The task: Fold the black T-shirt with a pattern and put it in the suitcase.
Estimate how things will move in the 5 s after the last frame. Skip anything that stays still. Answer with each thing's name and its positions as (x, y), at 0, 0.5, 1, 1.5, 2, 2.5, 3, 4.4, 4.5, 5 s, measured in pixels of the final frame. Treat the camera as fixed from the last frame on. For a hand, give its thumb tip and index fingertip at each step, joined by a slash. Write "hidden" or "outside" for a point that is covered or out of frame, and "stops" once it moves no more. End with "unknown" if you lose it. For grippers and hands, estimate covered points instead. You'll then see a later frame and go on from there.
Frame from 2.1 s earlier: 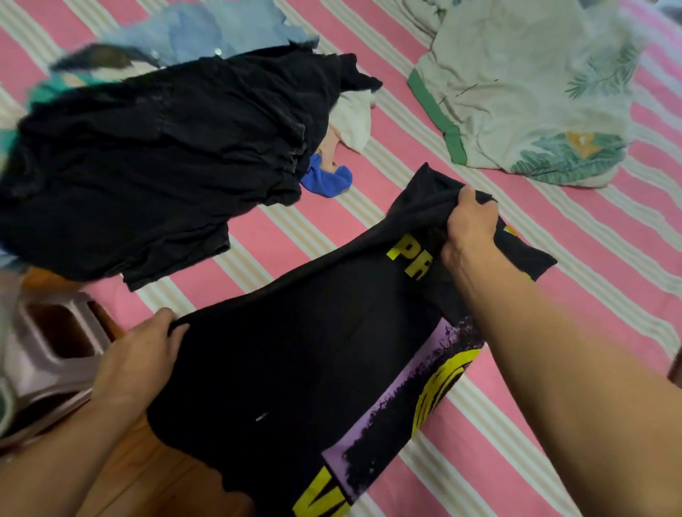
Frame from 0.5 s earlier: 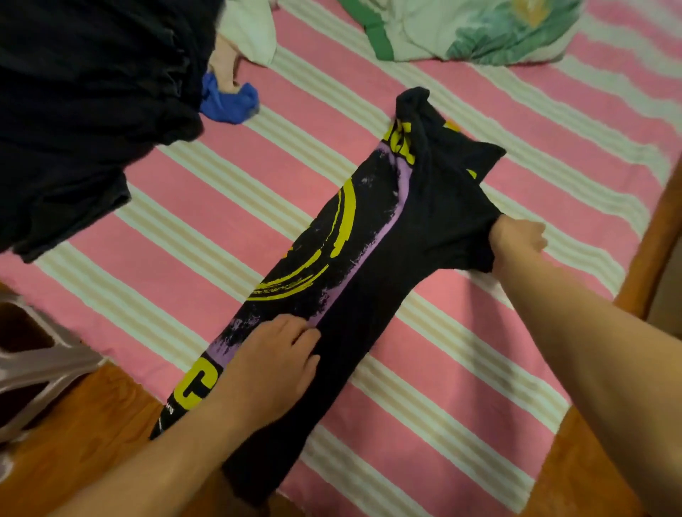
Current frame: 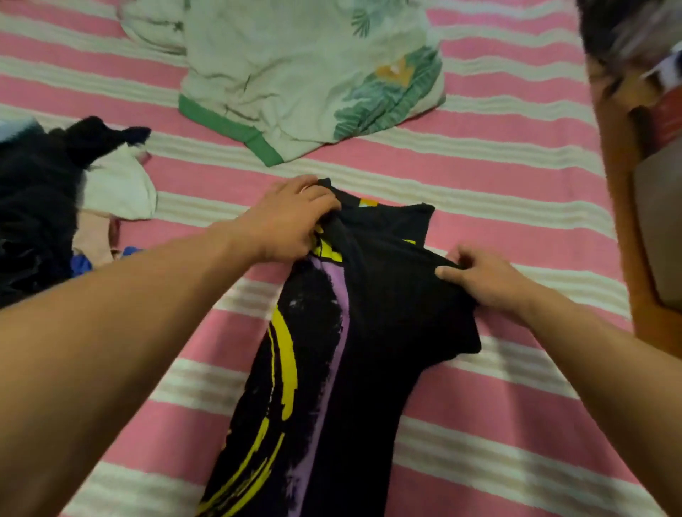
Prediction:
black T-shirt with yellow and purple print: (330, 410) (344, 372) (339, 378) (317, 410) (319, 388) (327, 370) (331, 371) (302, 479) (301, 488) outside
left hand: (310, 241)/(330, 211) (358, 235)/(356, 217) (373, 265)/(369, 228) (281, 273)/(315, 286) (294, 324)/(287, 332) (341, 269)/(343, 234) (336, 197)/(334, 196) outside outside outside
right hand: (436, 271)/(454, 275) (468, 280)/(465, 281) (447, 302)/(444, 284) (353, 247)/(356, 254) (419, 240)/(417, 245) (391, 239)/(413, 208) (407, 217)/(405, 210) outside outside outside

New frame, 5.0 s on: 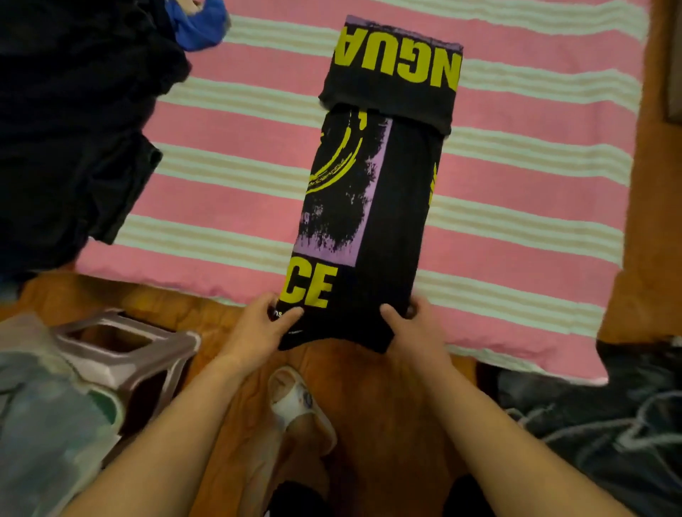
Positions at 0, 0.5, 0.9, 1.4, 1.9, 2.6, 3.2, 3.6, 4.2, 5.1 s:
black T-shirt with yellow and purple print: (371, 187) (365, 225) (403, 146) (383, 162) (373, 189) (376, 188) (375, 190) (372, 192) (387, 185) (381, 189)
left hand: (301, 309)/(291, 314) (288, 377)/(269, 309) (269, 145)/(272, 151) (315, 236)/(314, 254) (307, 244)/(303, 244) (313, 194)/(316, 198) (341, 236)/(356, 203) (321, 298)/(343, 258) (325, 176)/(337, 160) (348, 178)/(329, 145)
right hand: (385, 303)/(392, 293) (387, 369)/(380, 369) (497, 215)/(481, 225) (417, 248)/(421, 261) (408, 257)/(423, 253) (430, 210)/(428, 208) (406, 248)/(408, 215) (394, 309)/(386, 254) (443, 195)/(441, 185) (411, 182)/(432, 159)

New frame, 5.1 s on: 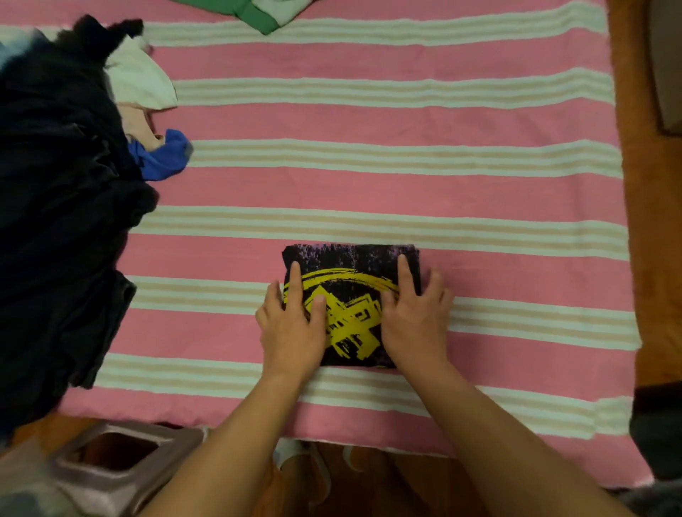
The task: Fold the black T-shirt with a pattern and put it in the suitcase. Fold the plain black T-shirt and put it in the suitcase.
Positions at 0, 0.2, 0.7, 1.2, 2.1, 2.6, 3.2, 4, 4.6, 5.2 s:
black T-shirt with yellow and purple print: (352, 305) (351, 304) (390, 497) outside outside outside outside hidden hidden hidden
plain black T-shirt: (62, 235) (62, 235) (62, 235) (62, 235) (62, 235) (62, 235) (62, 235) (62, 235) (79, 244) (64, 223)
left hand: (317, 294)/(295, 260) (325, 288)/(301, 245) (367, 495)/(373, 416) outside outside outside outside outside outside outside
right hand: (386, 286)/(405, 256) (381, 287)/(399, 254) (445, 502)/(465, 456) outside outside outside outside outside outside outside

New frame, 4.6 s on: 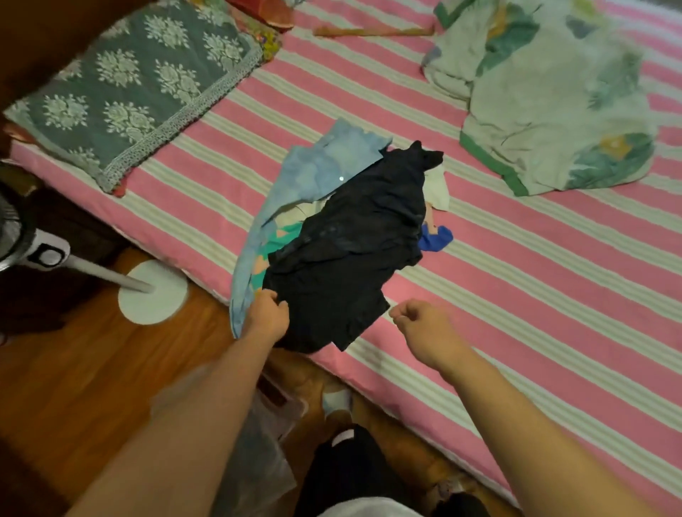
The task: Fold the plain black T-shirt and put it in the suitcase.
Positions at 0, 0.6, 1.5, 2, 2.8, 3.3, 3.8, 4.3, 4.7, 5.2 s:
plain black T-shirt: (343, 256) (353, 233) outside outside outside outside outside outside outside outside
left hand: (283, 303)/(275, 297) (325, 285)/(325, 284) unknown
right hand: (402, 314)/(392, 316) (414, 318)/(406, 321) outside outside outside outside outside outside outside outside

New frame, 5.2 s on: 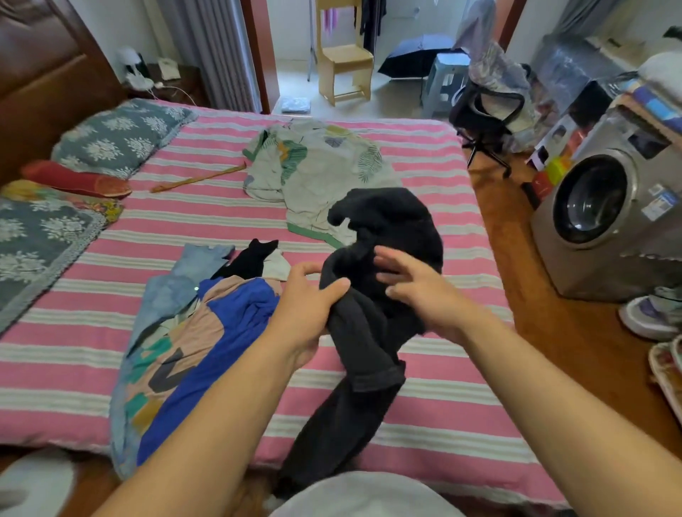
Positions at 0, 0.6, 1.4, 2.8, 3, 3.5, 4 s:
plain black T-shirt: (368, 320) (368, 367) (382, 376) (359, 345) (368, 394) (377, 440) (380, 313)
left hand: (346, 282)/(332, 271) (377, 302)/(381, 295) (384, 312)/(374, 324) (198, 431)/(210, 403) (217, 513)/(234, 488) outside (226, 242)/(228, 236)
right hand: (390, 295)/(378, 249) (382, 345)/(386, 300) (385, 332)/(372, 337) (507, 348)/(504, 329) (527, 446)/(512, 425) outside (567, 250)/(554, 247)

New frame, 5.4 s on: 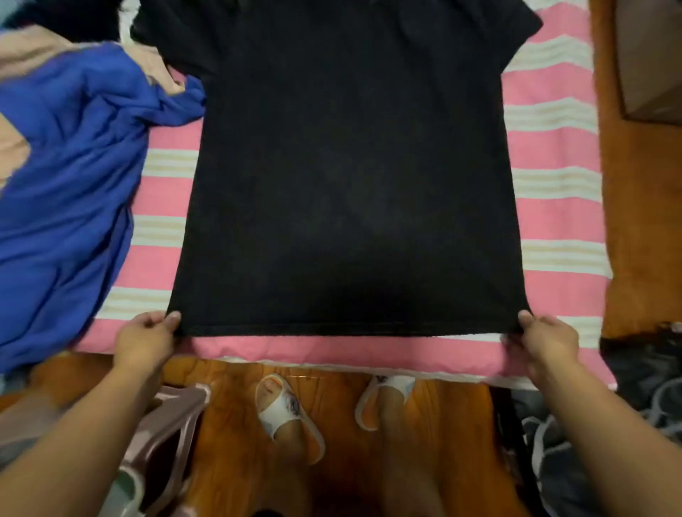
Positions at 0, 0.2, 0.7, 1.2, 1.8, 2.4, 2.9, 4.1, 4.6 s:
plain black T-shirt: (352, 160) (350, 161) (351, 189) (344, 165) (366, 150) (358, 136) (376, 123) (345, 147) (339, 150)
left hand: (177, 316)/(176, 326) (162, 321)/(152, 335) (188, 293)/(173, 284) (399, 83)/(382, 57) (390, 88)/(380, 61) (399, 14)/(378, 23) outside/(392, 10) (284, 8)/outside (213, 49)/(189, 33)
right hand: (519, 317)/(515, 324) (534, 337)/(527, 344) (518, 329)/(528, 334) (527, 68)/(523, 67) (586, 62)/(596, 76) (537, 41)/(543, 51) (582, 25)/(584, 52) (434, 75)/(451, 43) (434, 71)/(450, 43)

